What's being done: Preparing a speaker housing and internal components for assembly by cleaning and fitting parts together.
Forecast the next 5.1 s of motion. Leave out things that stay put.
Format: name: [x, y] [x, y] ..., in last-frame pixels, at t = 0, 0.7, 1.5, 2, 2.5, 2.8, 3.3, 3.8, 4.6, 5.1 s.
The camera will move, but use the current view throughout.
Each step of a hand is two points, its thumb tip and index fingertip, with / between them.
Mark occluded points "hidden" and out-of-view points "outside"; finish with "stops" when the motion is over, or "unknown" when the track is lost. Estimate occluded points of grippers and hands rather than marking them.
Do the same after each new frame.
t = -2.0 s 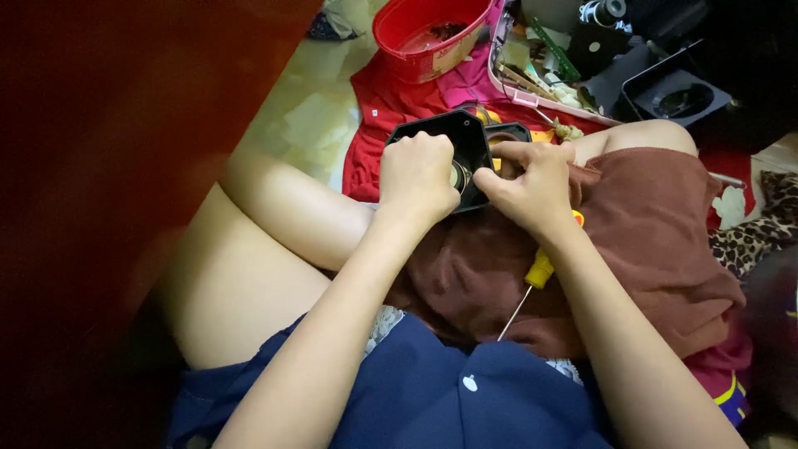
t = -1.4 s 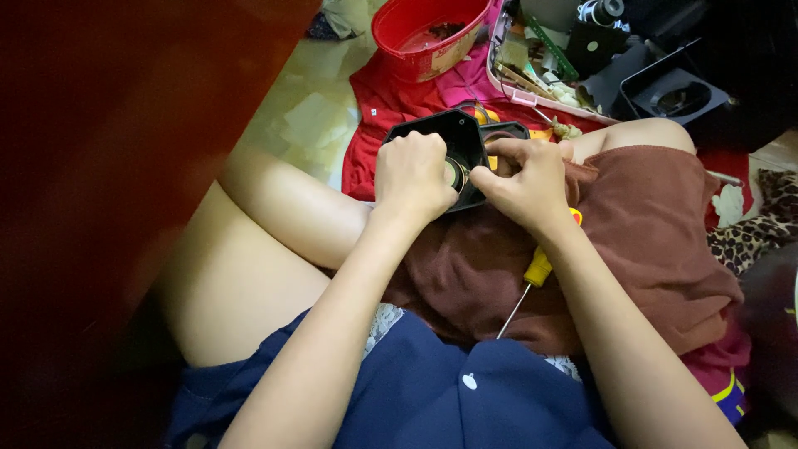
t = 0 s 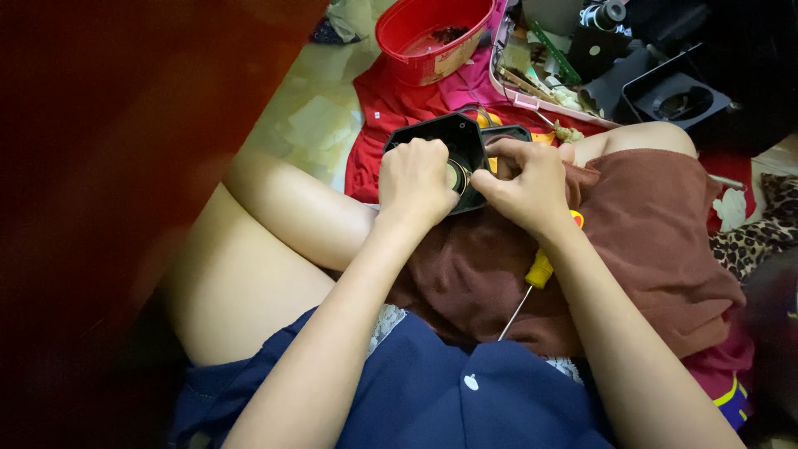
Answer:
black speaker housing: [450, 153] [449, 154] [447, 154] [449, 156] [423, 160] [389, 148] [443, 124] [430, 139] [433, 141] [437, 140]
left hand: [436, 182]/[431, 174] [435, 179]/[431, 177] [436, 186]/[432, 180] [428, 182]/[435, 191] [400, 175]/[408, 164] [405, 164]/[411, 156] [354, 133]/[397, 135] [353, 133]/[387, 124] [354, 136]/[388, 125] [358, 138]/[392, 131]
right hand: [482, 177]/[481, 163] [482, 178]/[480, 162] [482, 178]/[481, 160] [482, 180]/[479, 160] [503, 142]/[499, 115] [501, 160]/[494, 95] [459, 173]/[524, 80] [423, 195]/[466, 125] [423, 199]/[462, 134] [431, 193]/[469, 130]

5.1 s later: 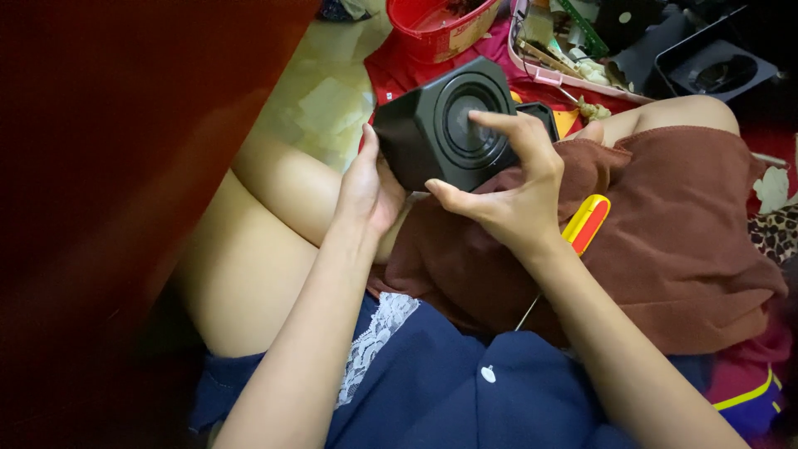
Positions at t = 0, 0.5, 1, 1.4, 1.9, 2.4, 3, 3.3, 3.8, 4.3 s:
black speaker housing: [445, 126] [436, 115] [437, 121] [451, 141] [452, 140] [451, 142] [453, 143] [455, 142] [452, 143] [449, 142]
left hand: [363, 125]/[400, 116] [349, 123]/[388, 111] [354, 120]/[392, 109] [368, 113]/[399, 114] [373, 111]/[405, 118] [373, 111]/[405, 121] [376, 107]/[407, 110] [419, 125]/[419, 130] stops
right hand: [438, 184]/[478, 115] [457, 155]/[516, 76] [462, 145]/[506, 85] [470, 137]/[493, 118] [486, 121]/[491, 116] [488, 120]/[486, 116] [495, 116]/[487, 119] [493, 120]/[495, 117] [488, 116]/[489, 119] [470, 139]/[488, 114]

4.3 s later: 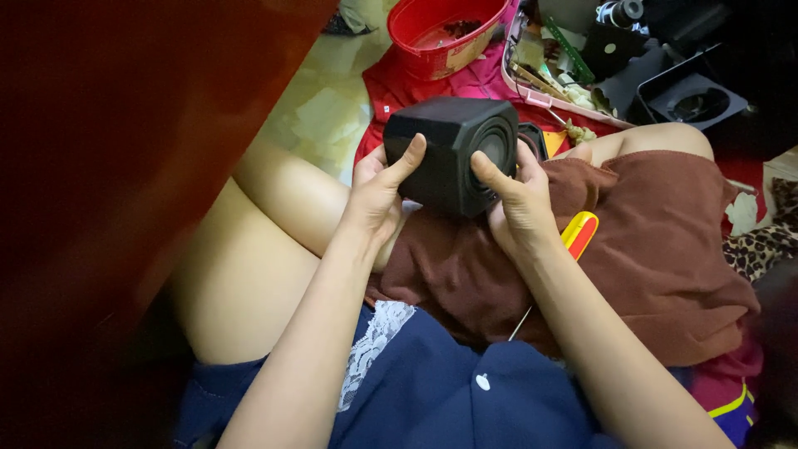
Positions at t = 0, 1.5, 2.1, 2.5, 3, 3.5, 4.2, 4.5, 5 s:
black speaker housing: [450, 155] [451, 154] [448, 150] [418, 124] [435, 127] [434, 145] [429, 144] [430, 144] [437, 145]
round metal speaker driver: hidden hidden hidden hidden [430, 143] [437, 160] hidden hidden hidden
left hand: [423, 134]/[417, 142] [427, 132]/[419, 141] [417, 134]/[412, 139] [446, 161]/[408, 149] [450, 165]/[446, 190] [460, 206]/[455, 193] [457, 212]/[443, 193] [459, 215]/[444, 193] [456, 211]/[451, 195]
right hand: [472, 152]/[489, 130] [471, 150]/[486, 132] [458, 165]/[491, 122] [475, 144]/[528, 111] [434, 158]/[449, 174] [455, 165]/[445, 152] [444, 161]/[435, 152] [444, 161]/[434, 152] [453, 164]/[433, 158]

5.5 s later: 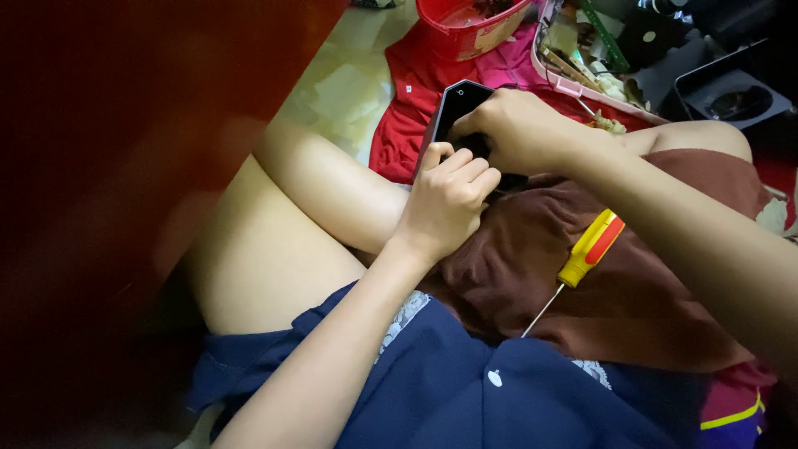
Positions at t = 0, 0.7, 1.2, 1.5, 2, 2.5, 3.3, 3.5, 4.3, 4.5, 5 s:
black speaker housing: [471, 135] [468, 129] [492, 137] [485, 137] [478, 145] [473, 144] [470, 141] [448, 112] [459, 129] [451, 103] [451, 103]
round metal speaker driver: hidden hidden hidden hidden hidden hidden [466, 149] [437, 117] [445, 137] stops
left hand: [481, 202]/[481, 189] [477, 190]/[484, 176] [495, 202]/[444, 113] [481, 134]/[454, 128] [457, 135]/[472, 155] [467, 137]/[463, 152] [443, 126]/[462, 140] [415, 97]/[425, 111] [431, 116]/[419, 133] [416, 101]/[402, 97] [378, 78]/[409, 123]
right hand: [489, 147]/[465, 144] [486, 151]/[456, 133] [509, 153]/[481, 124] [508, 155]/[488, 137] [492, 173]/[470, 134] [478, 158]/[478, 142] [492, 126]/[483, 90] [639, 76]/[646, 54] [681, 157]/[751, 150] [719, 149]/[778, 129] [510, 136]/[554, 91]

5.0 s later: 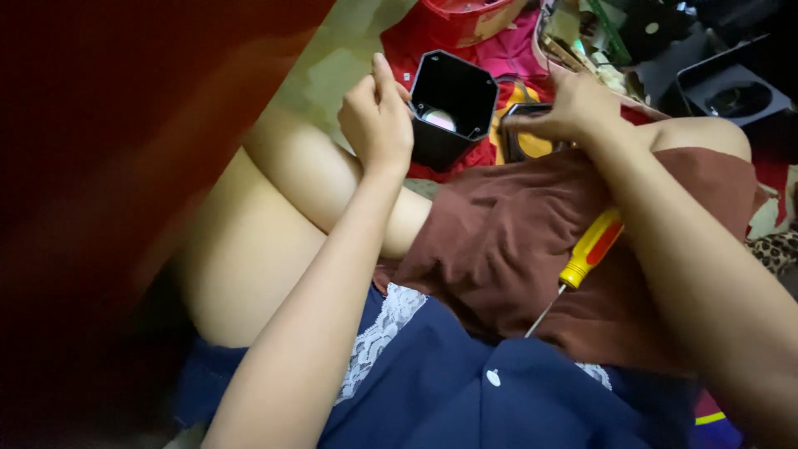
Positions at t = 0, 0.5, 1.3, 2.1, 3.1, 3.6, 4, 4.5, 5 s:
black speaker frame with round hole: [530, 133] [521, 121] [549, 64] [489, 134] [443, 129] hidden hidden hidden [445, 134]
brown cloth: [577, 259] [577, 259] [577, 259] [577, 259] [610, 245] [633, 247] [628, 245] [637, 247] [640, 246]
left hand: [378, 59]/[408, 109] [389, 57]/[419, 94] [397, 68]/[424, 97] [387, 92]/[492, 83] [349, 84]/[459, 71] [409, 113]/[451, 109] [422, 109]/[465, 108] [441, 105]/[483, 108] [464, 110]/[500, 116]
right hand: [509, 127]/[554, 82] [506, 152]/[553, 91] [506, 92]/[582, 23] [577, 117]/[527, 86] [562, 135]/[549, 135] [427, 163]/[440, 105] [446, 135]/[484, 95] [434, 153]/[443, 120] [437, 148]/[458, 100]

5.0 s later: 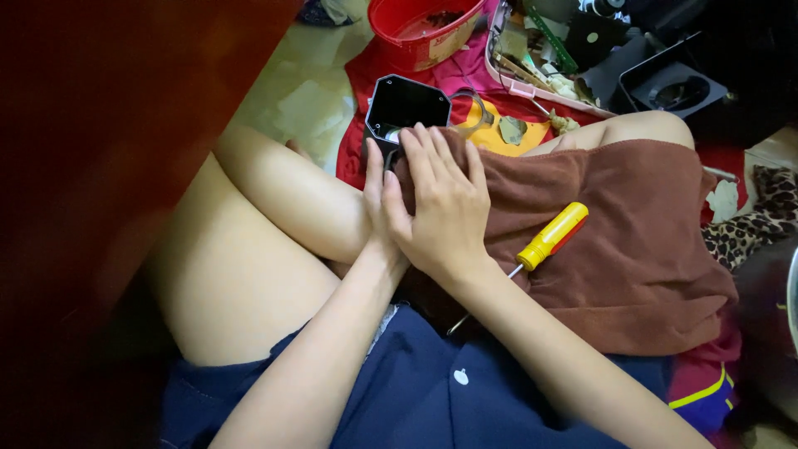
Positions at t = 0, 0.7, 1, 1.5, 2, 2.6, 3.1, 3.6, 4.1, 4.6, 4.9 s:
black speaker frame with round hole: [391, 162] [415, 194] [418, 206] [407, 187] [408, 185] [331, 168] [394, 194] [396, 195] [399, 194] [398, 196] [401, 202]
brown cloth: [577, 247] [559, 246] [536, 231] [472, 212] [474, 210] [558, 263] stops
small beige sandpaper scrap: [512, 130] [512, 130] [512, 130] [512, 130] [495, 127] [434, 94] [420, 146] [403, 159] [423, 151] [430, 152] [400, 164]
left hand: [407, 139]/[442, 141] [428, 138]/[451, 144] [427, 132]/[449, 153] [422, 136]/[439, 156] [425, 135]/[441, 148] [237, 110]/[336, 110] [344, 133]/[399, 140] [391, 160]/[407, 143] [391, 161]/[413, 142] [391, 159]/[413, 156] [383, 157]/[407, 160]
right hand: [387, 175]/[400, 130] [420, 158]/[422, 116] [465, 125]/[450, 116] [496, 129]/[486, 95] [502, 125]/[501, 115] [449, 85]/[460, 75] [427, 143]/[438, 148] [402, 157]/[416, 159] [425, 147]/[434, 154] [432, 151]/[441, 158] [400, 163]/[414, 164]

